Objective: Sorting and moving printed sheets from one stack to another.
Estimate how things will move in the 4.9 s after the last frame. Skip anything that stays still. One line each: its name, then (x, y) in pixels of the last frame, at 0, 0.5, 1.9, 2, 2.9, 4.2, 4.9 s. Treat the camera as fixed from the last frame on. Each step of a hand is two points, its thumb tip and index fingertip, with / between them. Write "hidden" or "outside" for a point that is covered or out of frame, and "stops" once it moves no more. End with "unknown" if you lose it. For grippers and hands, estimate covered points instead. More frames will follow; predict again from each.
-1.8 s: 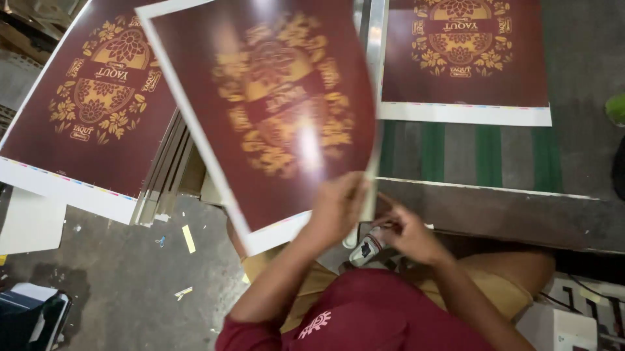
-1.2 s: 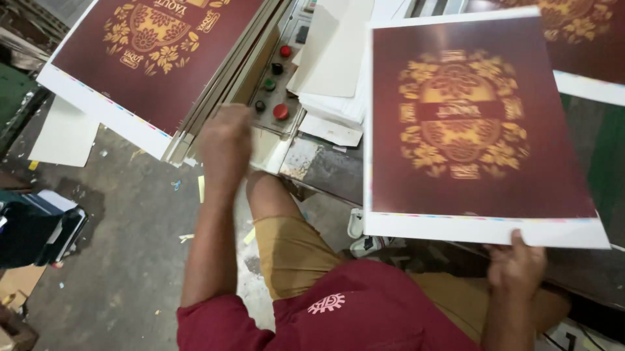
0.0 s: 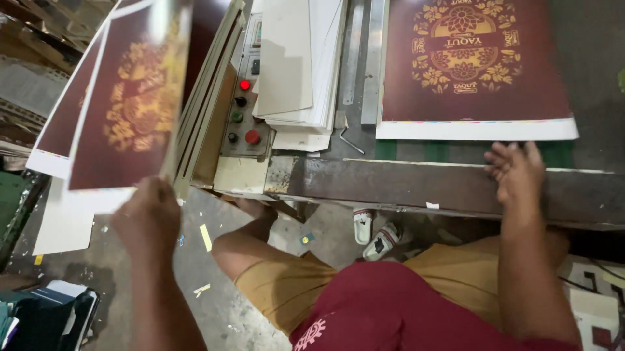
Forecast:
maroon sheet with gold floral print: (137, 98) (274, 132) (445, 61) (442, 57) (450, 4) stops
maroon sheet with gold floral print: (61, 122) (61, 122) (61, 122) (61, 122) (38, 76) (448, 69) outside
maroon sheet with gold floral print: hidden hidden hidden hidden hidden (121, 61) (118, 99)
left hand: (161, 177)/(160, 193) (374, 201)/(371, 198) (158, 171)/(133, 169) (158, 174)/(133, 171) (112, 180)/(114, 193) (158, 174)/(129, 172) (151, 186)/(152, 190)
right hand: (513, 144)/(515, 137) (356, 248)/(353, 237) (498, 169)/(502, 164) (495, 156)/(498, 151) (446, 193)/(442, 182) (518, 189)/(522, 180) (469, 155)/(470, 145)

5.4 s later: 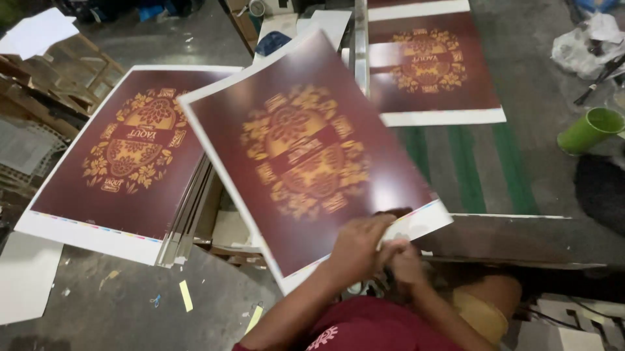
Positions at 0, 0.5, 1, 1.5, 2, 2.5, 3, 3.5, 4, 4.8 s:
maroon sheet with gold floral print: (305, 153) (446, 147) (466, 131) (516, 66) (516, 66) (516, 66) hidden hidden hidden hidden
maroon sheet with gold floral print: (142, 137) (142, 137) (142, 137) (175, 132) (323, 142) (450, 147) (472, 138) (496, 87) stops
maroon sheet with gold floral print: hidden hidden hidden (183, 112) (183, 112) (183, 112) (183, 112) (180, 112) (301, 141) (465, 140)
left hand: (401, 243)/(393, 219) (175, 227)/(135, 229) (172, 233)/(154, 228) (189, 205)/(190, 207) (399, 226)/(395, 213) (190, 200)/(175, 196) (179, 223)/(156, 220) (145, 208)/(138, 220) (352, 188)/(347, 190) (199, 202)/(182, 195)
right hand: (384, 247)/(384, 251) (500, 252)/(507, 240) (489, 220)/(493, 215) (445, 219)/(448, 210) (363, 250)/(363, 251) (493, 250)/(494, 243) (505, 241)/(509, 236) (487, 207)/(492, 200) (377, 242)/(371, 227) (491, 247)/(492, 240)

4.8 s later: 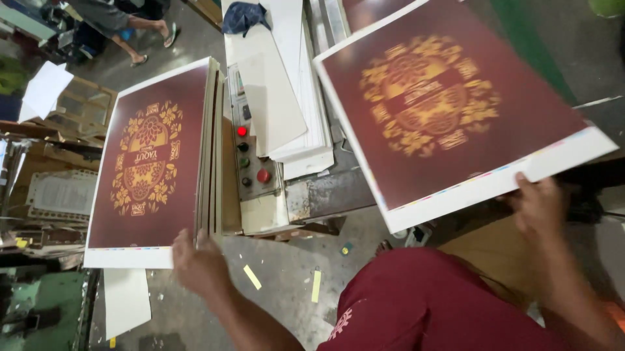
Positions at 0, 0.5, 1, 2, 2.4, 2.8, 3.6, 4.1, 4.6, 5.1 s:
maroon sheet with gold floral print: (428, 96) (426, 101) (358, 57) (358, 57) (358, 57) hidden hidden hidden hidden hidden
maroon sheet with gold floral print: (146, 159) (146, 159) (129, 200) (316, 158) (433, 107) (432, 88) (311, 96) (311, 96) (311, 96) hidden
maroon sheet with gold floral print: hidden hidden hidden (139, 179) (139, 179) (139, 179) (173, 220) (318, 136) (405, 131) (366, 108)
left hand: (203, 232)/(186, 231) (194, 265)/(169, 268) (148, 271)/(153, 281) (334, 208)/(326, 199) (188, 257)/(167, 265) (190, 277)/(178, 279) (283, 251)/(278, 243) (360, 231)/(347, 216) (177, 254)/(150, 256) (178, 277)/(160, 281)
right hand: (519, 173)/(519, 165) (525, 160)/(528, 151) (495, 126)/(513, 117) (432, 188)/(430, 184) (533, 177)/(539, 167) (531, 150)/(541, 135) (402, 201)/(398, 188) (422, 215)/(420, 208) (542, 178)/(549, 160) (506, 128)/(508, 121)

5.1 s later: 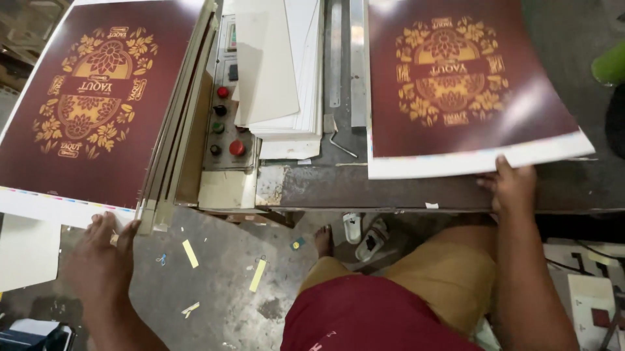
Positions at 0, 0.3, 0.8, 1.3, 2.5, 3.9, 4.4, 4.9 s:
maroon sheet with gold floral print: (451, 71) (445, 22) (445, 22) (445, 22) (445, 22) hidden hidden hidden
maroon sheet with gold floral print: (95, 91) (93, 96) (157, 110) (329, 118) (444, 53) outside hidden hidden
maroon sheet with gold floral print: hidden hidden outside outside (82, 110) (460, 98) (442, 82) (443, 39)
maroon sheet with gold floral print: hidden hidden hidden hidden hidden (87, 95) (87, 95) (85, 113)
left hand: (136, 222)/(111, 222) (123, 227)/(112, 234) (270, 192)/(274, 185) (265, 194)/(267, 176) (90, 222)/(89, 241) (135, 206)/(94, 204) (131, 214)/(101, 211) (86, 211)/(82, 227)
right hand: (498, 157)/(500, 152) (490, 143)/(496, 137) (396, 209)/(393, 192) (433, 200)/(433, 187) (503, 134)/(505, 126) (523, 208)/(523, 200) (492, 177)/(497, 168) (475, 171)/(489, 159)

